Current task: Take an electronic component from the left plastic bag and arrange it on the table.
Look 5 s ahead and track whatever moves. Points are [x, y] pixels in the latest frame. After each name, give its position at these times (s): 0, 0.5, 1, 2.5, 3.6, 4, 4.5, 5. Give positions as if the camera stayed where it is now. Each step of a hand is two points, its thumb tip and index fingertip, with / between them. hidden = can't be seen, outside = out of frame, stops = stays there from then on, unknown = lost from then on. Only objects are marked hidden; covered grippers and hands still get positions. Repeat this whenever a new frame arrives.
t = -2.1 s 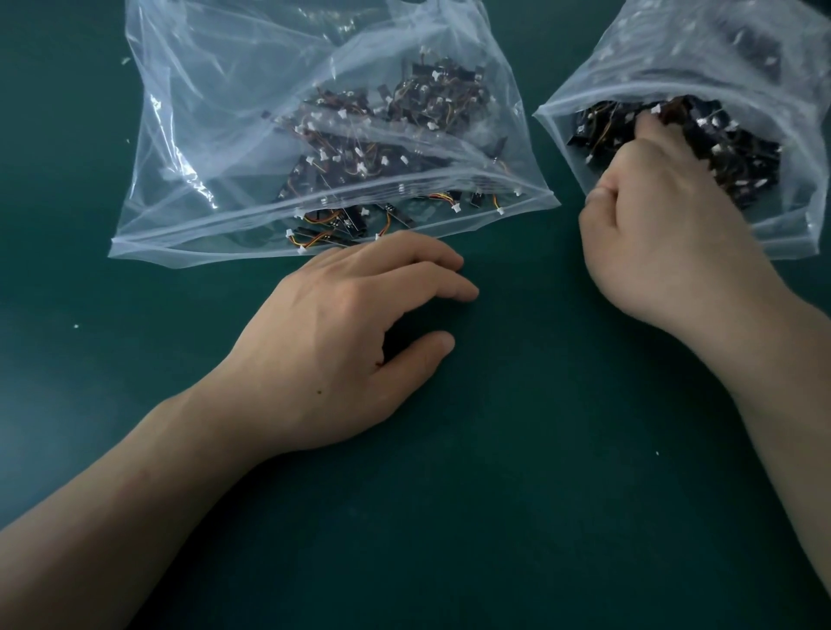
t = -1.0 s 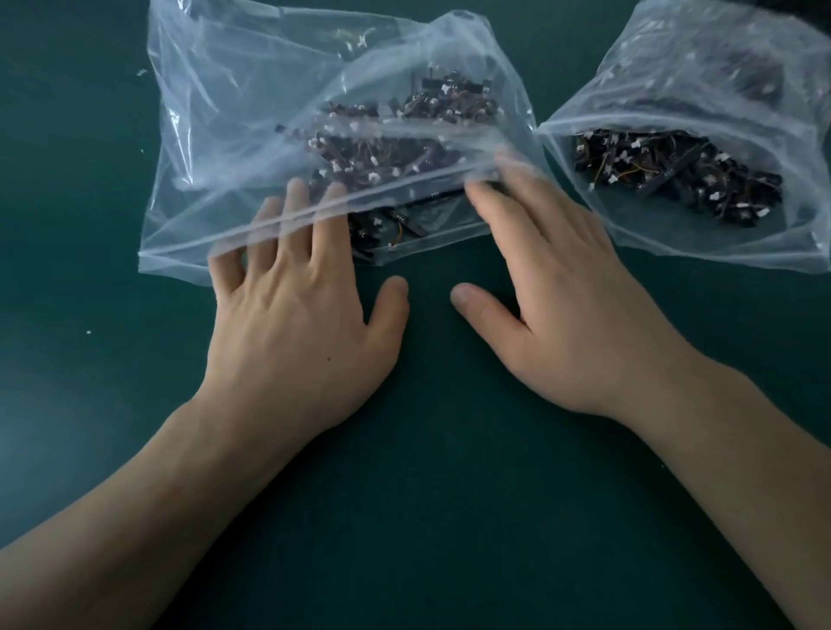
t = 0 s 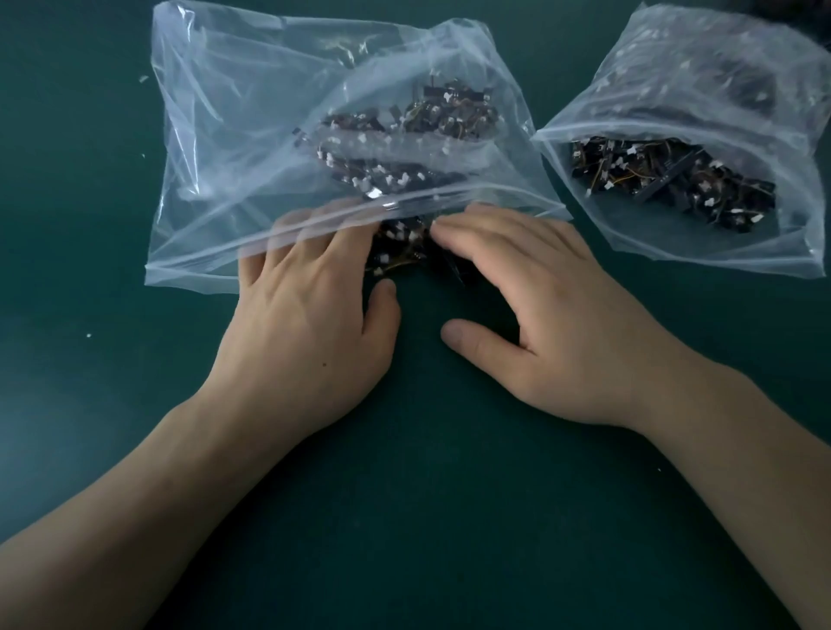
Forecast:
black circuit strip with wire: hidden hidden hidden hidden hidden [513, 308] [482, 345] [475, 346]
black circuit strip with wire: hidden hidden hidden hidden [438, 341] [419, 357] stops
left hand: [384, 286]/[386, 200] [400, 303]/[427, 235] [421, 314]/[435, 240] [381, 297]/[415, 276] [398, 337]/[426, 334] [404, 335]/[430, 336] [421, 347]/[434, 344] [420, 356]/[423, 341]
right hand: [444, 323]/[438, 226] [475, 316]/[443, 255] [491, 304]/[448, 248] [503, 271]/[521, 276] [471, 336]/[489, 335] [525, 300]/[546, 308] [513, 315]/[495, 304] [472, 357]/[476, 327]

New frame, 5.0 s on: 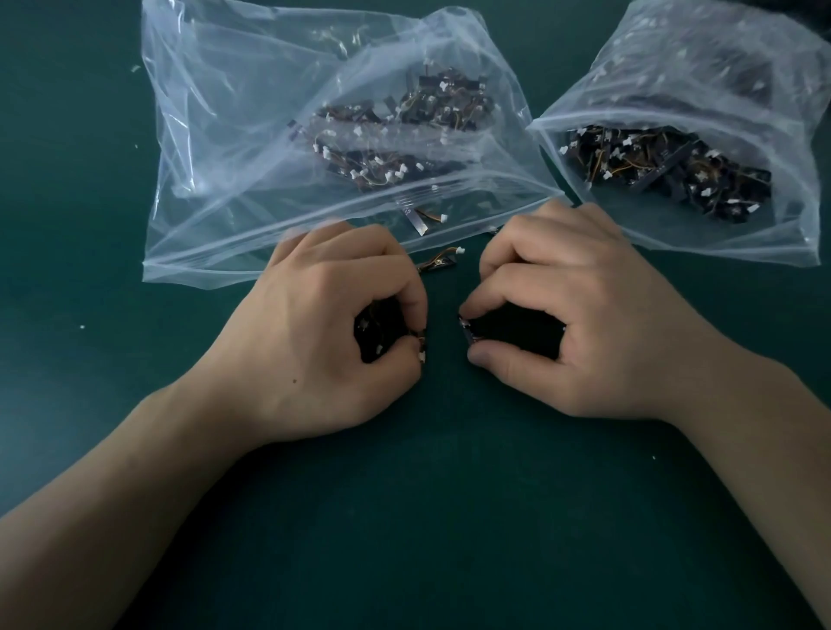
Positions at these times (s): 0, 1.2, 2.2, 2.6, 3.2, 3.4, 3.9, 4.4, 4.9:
black circuit strip with wire: [470, 335] [466, 362] stops
black circuit strip with wire: hidden [385, 333] [381, 311] [374, 328] [382, 336] [380, 338] [380, 349] stops
black circuit strip with wire: hidden [435, 277] [535, 310] [530, 322] [522, 343] [523, 334] [518, 343] [519, 353] [523, 356]
black circuit strip with wire: hidden hidden hidden hidden hidden hidden [342, 345] [335, 314] [341, 324]
left hand: [415, 346]/[418, 330] [371, 269]/[401, 252] [365, 306]/[404, 287] [342, 322]/[394, 298] [380, 334]/[398, 311] [405, 335]/[400, 311] [296, 300]/[371, 283] [333, 315]/[377, 299] [364, 316]/[344, 303]
right hand: [468, 347]/[472, 318] [478, 285]/[462, 264] [562, 315]/[528, 297] [551, 318]/[539, 284] [532, 362]/[516, 327] [520, 369]/[509, 302] [512, 376]/[506, 322] [529, 347]/[518, 349] [531, 347]/[521, 323]

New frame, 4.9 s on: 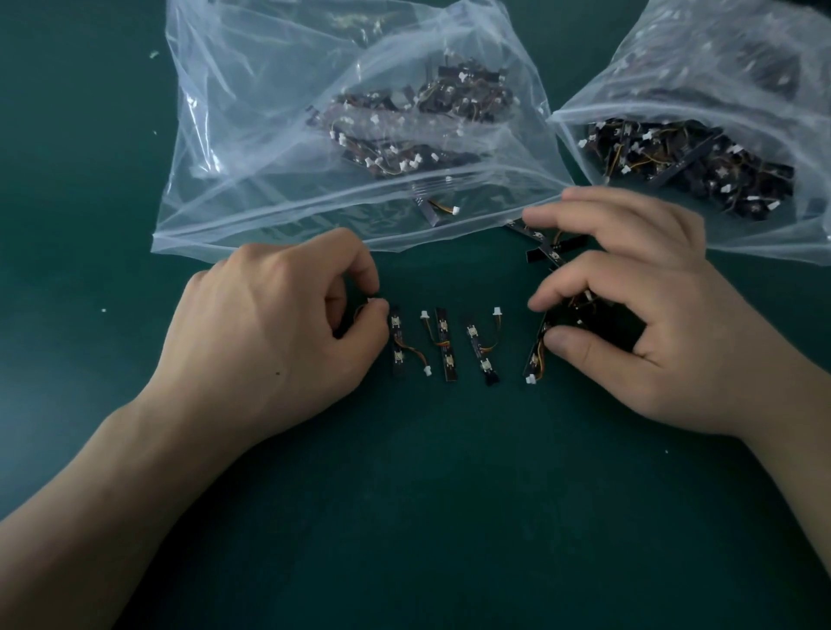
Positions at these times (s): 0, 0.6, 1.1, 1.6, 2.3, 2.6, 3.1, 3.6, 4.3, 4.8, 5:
black circuit strip with wire: [482, 353] [482, 353] [482, 353] [482, 353] [482, 353] [482, 353] [477, 344] [466, 318] stops
black circuit strip with wire: [445, 344] [445, 344] [445, 344] [445, 344] [445, 344] [445, 344] [445, 334] [440, 322] stops
black circuit strip with wire: [538, 348] [537, 345] [537, 346] [535, 346] [522, 344] [514, 347] [508, 337] [499, 312] [499, 310] [499, 309] [498, 300]
black circuit strip with wire: [362, 312] [376, 362] [364, 349] [351, 336] [357, 327] [357, 327] hidden hidden hidden hidden hidden
left hand: [382, 305]/[362, 292] [365, 312]/[366, 296] [362, 301]/[374, 289] [340, 362]/[383, 302] [348, 328]/[393, 298] [393, 330]/[413, 291] [471, 369]/[455, 294] [460, 344]/[444, 284] [339, 334]/[398, 315] [346, 321]/[383, 310] [344, 314]/[378, 300]
right hand: [547, 339]/[537, 316] [543, 342]/[534, 307] [541, 345]/[532, 306] [533, 343]/[545, 341] [524, 338]/[527, 340] [519, 334]/[521, 333] [483, 381]/[514, 337] [469, 362]/[512, 309] [488, 361]/[501, 307] [498, 351]/[502, 319] [503, 348]/[505, 299]

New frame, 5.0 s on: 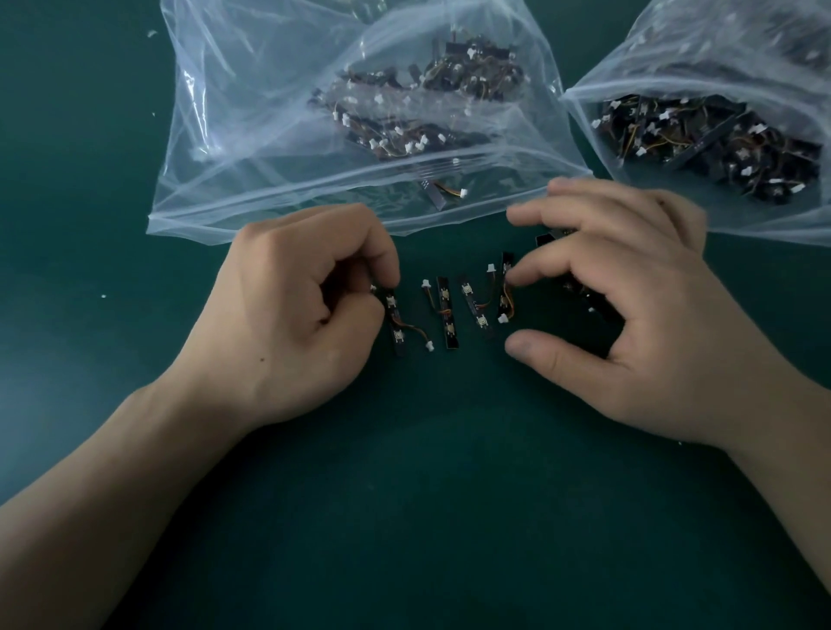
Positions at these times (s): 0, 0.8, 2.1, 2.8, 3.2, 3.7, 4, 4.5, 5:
black circuit strip with wire: hidden [578, 260] [511, 306] [533, 361] [504, 379] [485, 379] [511, 361] [469, 367] [450, 362]
black circuit strip with wire: hidden hidden hidden [528, 403] [503, 401] hidden hidden hidden hidden
black circuit strip with wire: hidden hidden hidden [493, 422] [473, 434] [504, 462] stops
black circuit strip with wire: hidden hidden hidden [506, 392] [458, 374] [478, 389] stops
left hand: [347, 300]/[382, 285] [350, 296]/[391, 284] [382, 290]/[402, 284] [388, 299]/[408, 296] [399, 301]/[411, 322] [401, 302]/[406, 326] [401, 303]/[407, 327] [407, 305]/[405, 329] [470, 379]/[438, 347]
right hand: [512, 335]/[514, 285] [573, 270]/[575, 237] [544, 290]/[538, 292] [556, 327]/[556, 339] [530, 356]/[542, 368] [505, 355]/[506, 354] [524, 328]/[517, 327] [478, 354]/[477, 341] [470, 360]/[473, 367]

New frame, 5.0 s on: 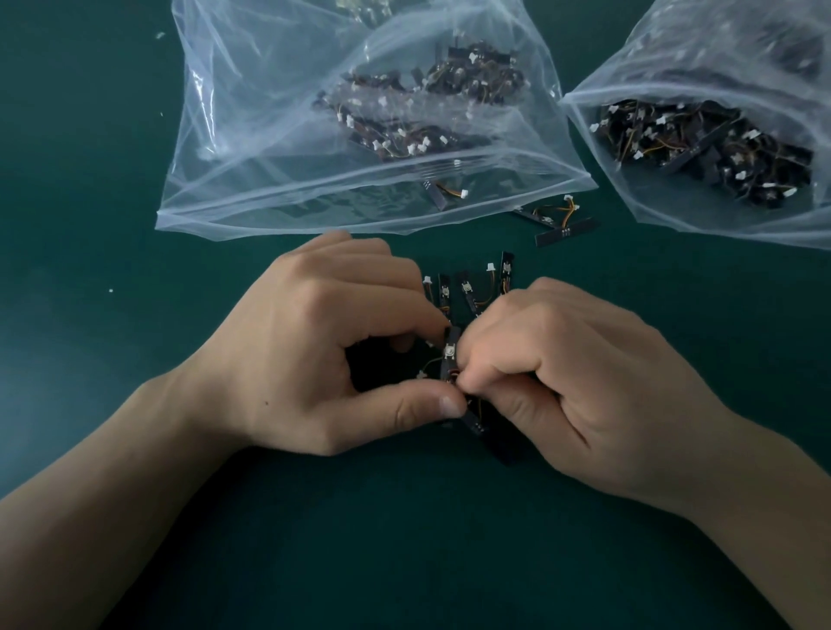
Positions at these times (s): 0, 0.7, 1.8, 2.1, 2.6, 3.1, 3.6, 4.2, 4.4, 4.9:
black circuit strip with wire: [449, 357] [450, 401] [479, 396] [506, 393] [505, 366] [513, 379] [515, 349] [535, 351] [523, 354] [491, 355]
black circuit strip with wire: hidden hidden [406, 403] [412, 392] [428, 365] [424, 347] [433, 354] [447, 354] [451, 352] [433, 338]
left hand: [469, 373]/[438, 344] [424, 327]/[410, 353] [424, 308]/[396, 352] [417, 301]/[391, 341] [420, 280]/[400, 320] [406, 264]/[400, 297] [420, 273]/[407, 306] [443, 287]/[415, 306] [445, 292]/[417, 309] [433, 264]/[410, 293]
right hand: [469, 355]/[472, 362] [459, 364]/[467, 354] [444, 407]/[461, 390] [491, 383]/[509, 395] [485, 352]/[504, 361] [495, 373]/[511, 381] [495, 346]/[511, 356] [519, 340]/[552, 354] [503, 337]/[538, 343] [488, 328]/[500, 329]

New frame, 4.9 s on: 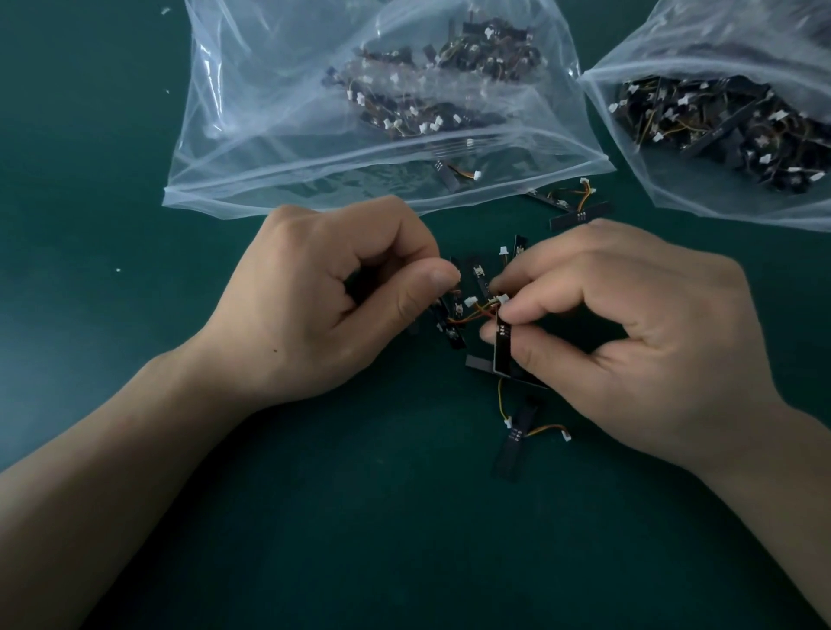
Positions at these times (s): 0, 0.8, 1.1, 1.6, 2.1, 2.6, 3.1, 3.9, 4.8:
black circuit strip with wire: [503, 339] [492, 302] [491, 290] [495, 276] [513, 258] [504, 280] [494, 288] [491, 304] [516, 288]
black circuit strip with wire: [445, 320] [446, 303] [447, 302] [456, 310] [496, 297] [487, 319] [492, 332] [480, 344] [435, 332]
left hand: [446, 243]/[422, 274] [427, 220]/[397, 258] [425, 216]/[395, 258] [446, 235]/[410, 267] [500, 356]/[458, 261] [475, 313]/[463, 298] [482, 313]/[461, 310] [462, 297]/[456, 293] [423, 315]/[431, 335]
right hand: [500, 312]/[513, 313] [502, 302]/[514, 302] [513, 298]/[519, 304] [516, 284]/[516, 302] [522, 276]/[523, 305] [515, 293]/[512, 319] [496, 305]/[503, 323] [501, 323]/[509, 339] [523, 317]/[538, 331]

